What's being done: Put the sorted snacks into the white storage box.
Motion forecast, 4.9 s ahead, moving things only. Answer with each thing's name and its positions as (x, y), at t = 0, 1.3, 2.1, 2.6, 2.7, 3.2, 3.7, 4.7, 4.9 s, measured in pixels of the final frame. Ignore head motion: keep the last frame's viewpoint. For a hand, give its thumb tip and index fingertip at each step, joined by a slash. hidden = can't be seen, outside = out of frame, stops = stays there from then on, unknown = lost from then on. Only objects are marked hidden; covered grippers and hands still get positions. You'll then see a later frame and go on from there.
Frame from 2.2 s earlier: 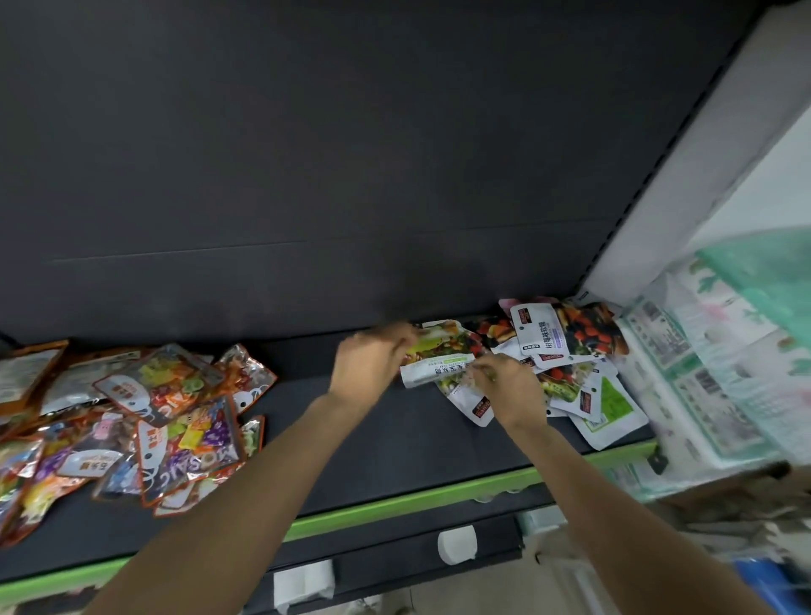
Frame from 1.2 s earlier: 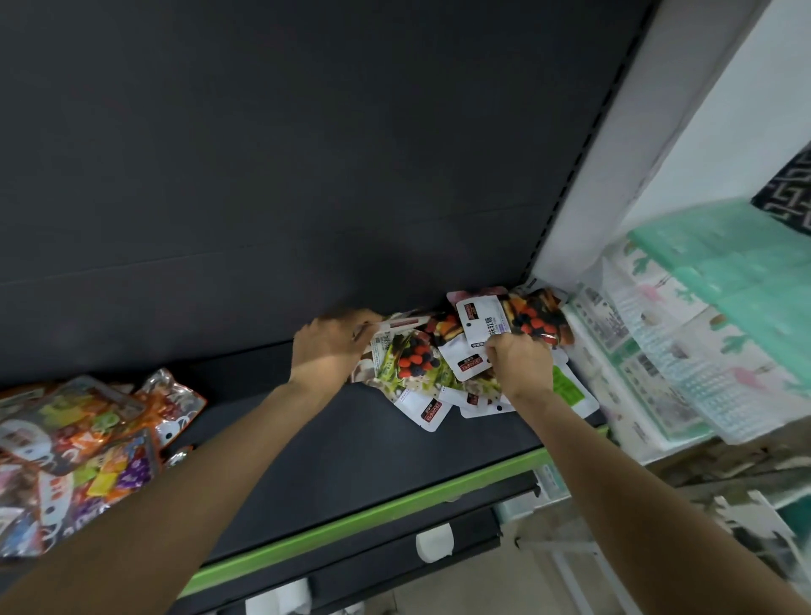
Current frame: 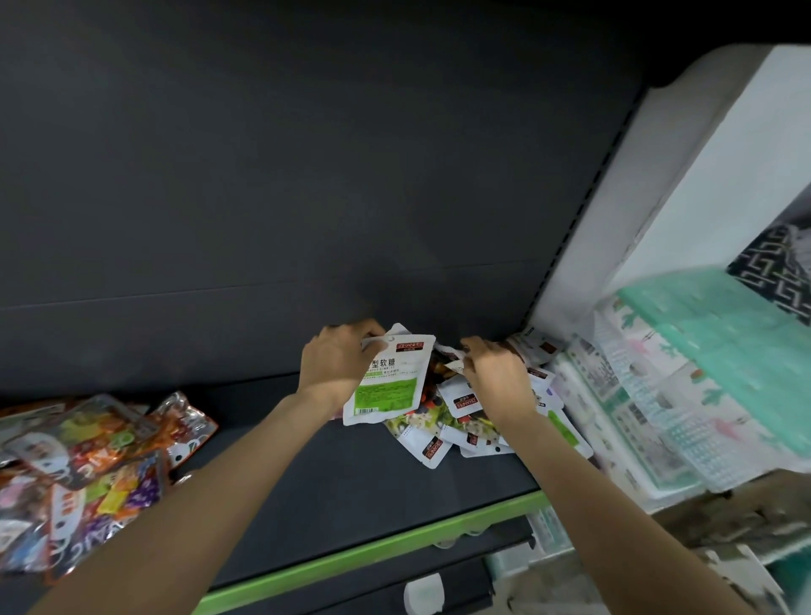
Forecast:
white snack pouches with green label: (389, 378) outside hidden hidden hidden hidden hidden hidden hidden
white snack pouches with brown label: (452, 354) outside hidden hidden hidden outside outside stops
left hand: (380, 335)/(382, 337) outside unknown
right hand: (479, 388)/(469, 363) outside unknown

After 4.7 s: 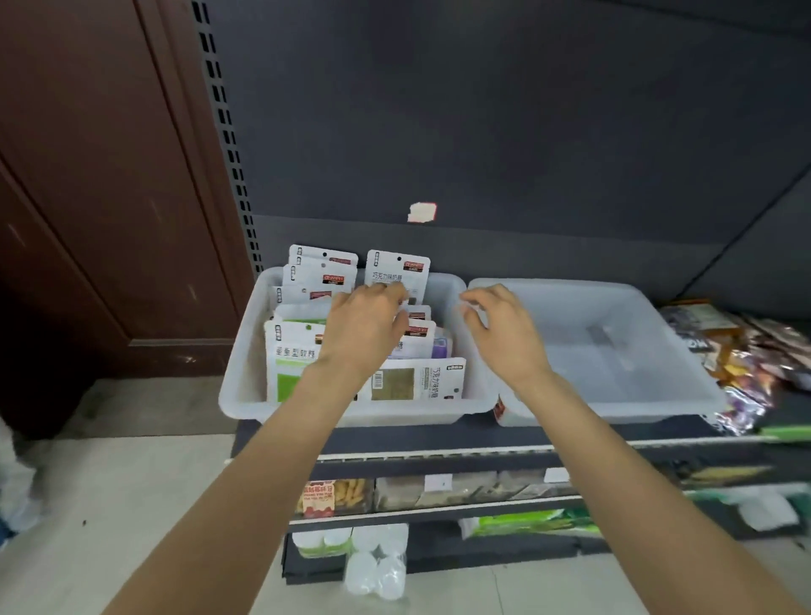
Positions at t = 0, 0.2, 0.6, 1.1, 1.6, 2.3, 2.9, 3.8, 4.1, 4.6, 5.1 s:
left hand: (399, 302)/(402, 289) (491, 316)/(493, 307) (792, 377)/(784, 365) outside outside outside outside outside outside outside outside
right hand: (468, 304)/(462, 295) (564, 323)/(547, 312) outside outside outside outside outside outside outside outside outside

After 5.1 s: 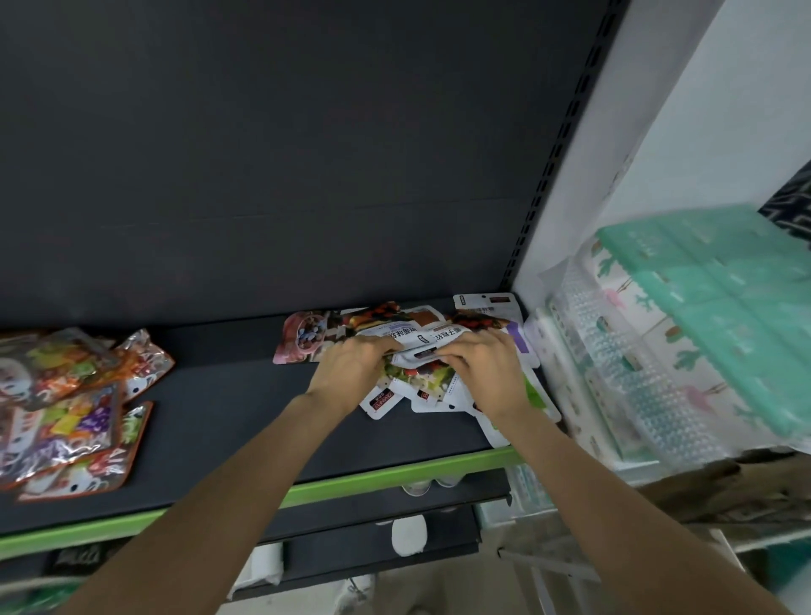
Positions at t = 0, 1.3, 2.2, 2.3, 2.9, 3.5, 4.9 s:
bunch of white and purple snack pouches: (390, 334) (357, 348) (216, 392) (169, 408) outside outside outside
white snack pouches with purple label: (433, 344) (451, 343) (368, 356) (323, 363) outside outside outside
left hand: (375, 353)/(399, 336) (337, 320)/(336, 315) (177, 332)/(177, 330) (128, 345)/(129, 344) outside unknown
right hand: (443, 364)/(436, 357) (440, 412)/(449, 348) (358, 308)/(373, 315) (315, 316)/(327, 321) outside outside outside

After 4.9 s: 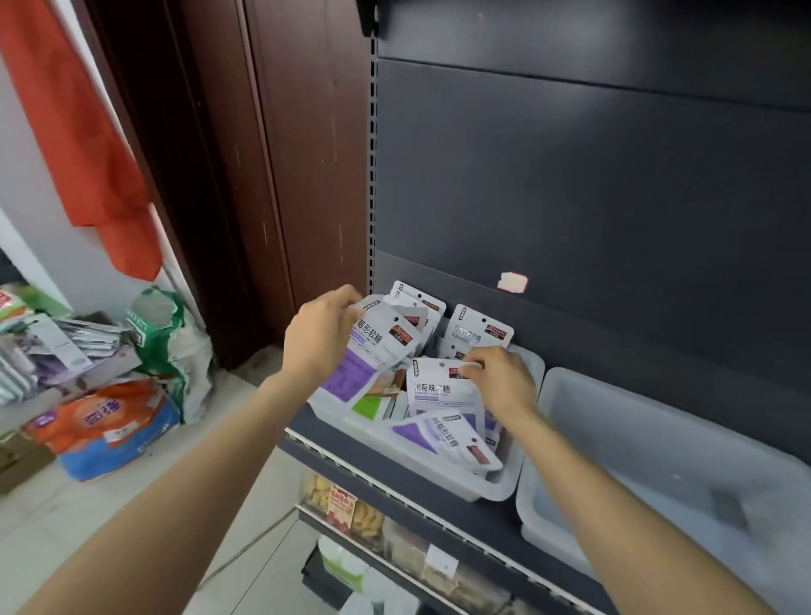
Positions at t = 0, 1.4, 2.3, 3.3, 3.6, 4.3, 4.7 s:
bunch of white and purple snack pouches: (369, 353) (340, 379) (353, 385) hidden hidden hidden hidden
white snack pouches with purple label: (446, 406) (421, 422) (426, 423) hidden hidden hidden hidden
left hand: (359, 302)/(360, 306) (349, 352)/(373, 329) (361, 372)/(384, 336) outside outside unknown
right hand: (467, 362)/(461, 367) (442, 380)/(440, 355) (418, 404)/(427, 380) outside unknown

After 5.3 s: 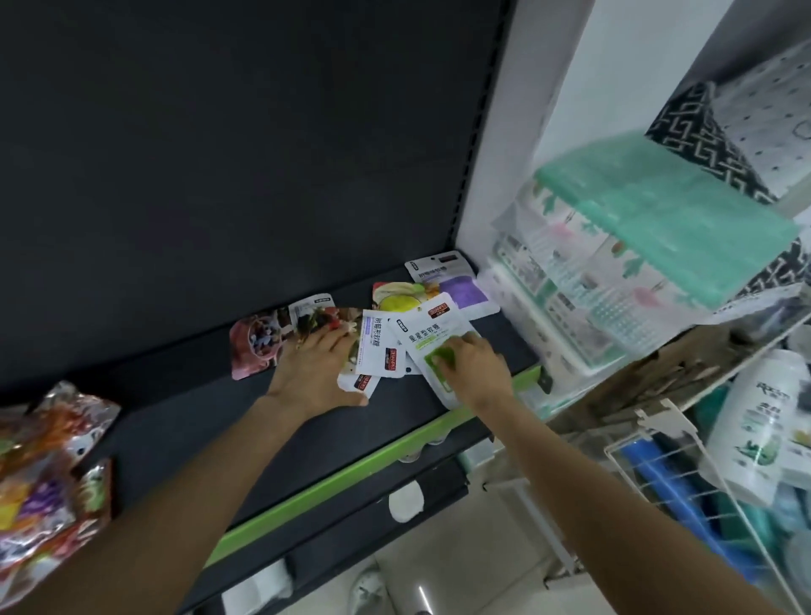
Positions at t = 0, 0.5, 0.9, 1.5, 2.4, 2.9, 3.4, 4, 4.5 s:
purple-label raspberry gummy pouch: (364, 340) (350, 324) (335, 296) (310, 297) (319, 316) (326, 316) (336, 312) (340, 310) (328, 307)
green-label star gummy pouch: (438, 346) (438, 352) (421, 319) (405, 270) (394, 346) (399, 345) (398, 326) (407, 311) (398, 299)
left hand: (369, 397)/(355, 322) (347, 380)/(364, 360) (310, 292)/(309, 299) (271, 280)/(277, 287) (271, 310)/(273, 317) (290, 304)/(290, 310) (303, 307)/(303, 312) (312, 310)/(313, 313) (292, 295)/(300, 288)
right hand: (437, 353)/(447, 343) (440, 348)/(467, 303) (452, 295)/(453, 296) (447, 273)/(446, 274) (409, 363)/(408, 323) (418, 361)/(423, 312) (423, 350)/(422, 315) (421, 339)/(425, 308) (427, 303)/(425, 303)

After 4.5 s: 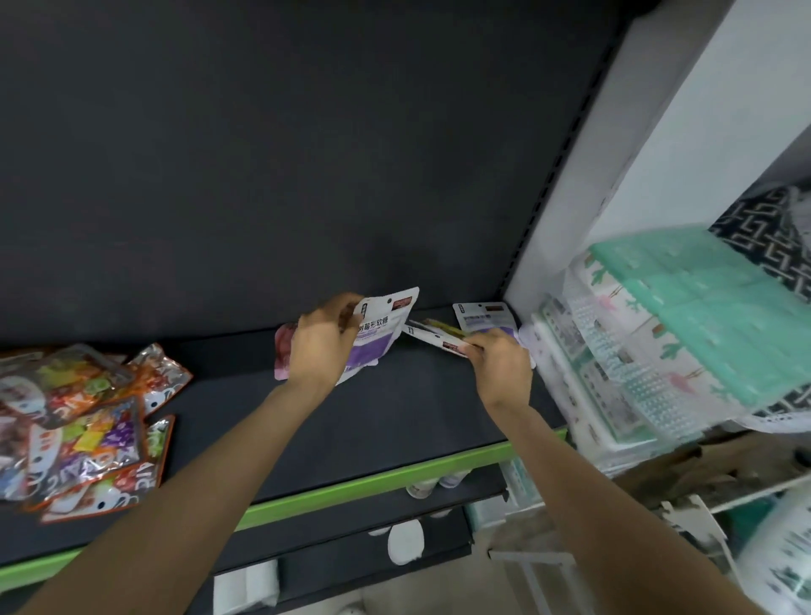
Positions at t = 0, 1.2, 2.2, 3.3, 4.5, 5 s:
purple-label raspberry gummy pouch: (378, 331) outside hidden hidden hidden hidden
green-label star gummy pouch: (440, 337) outside hidden outside hidden hidden
left hand: (353, 314)/(360, 310) outside unknown
right hand: (466, 346)/(464, 345) outside unknown

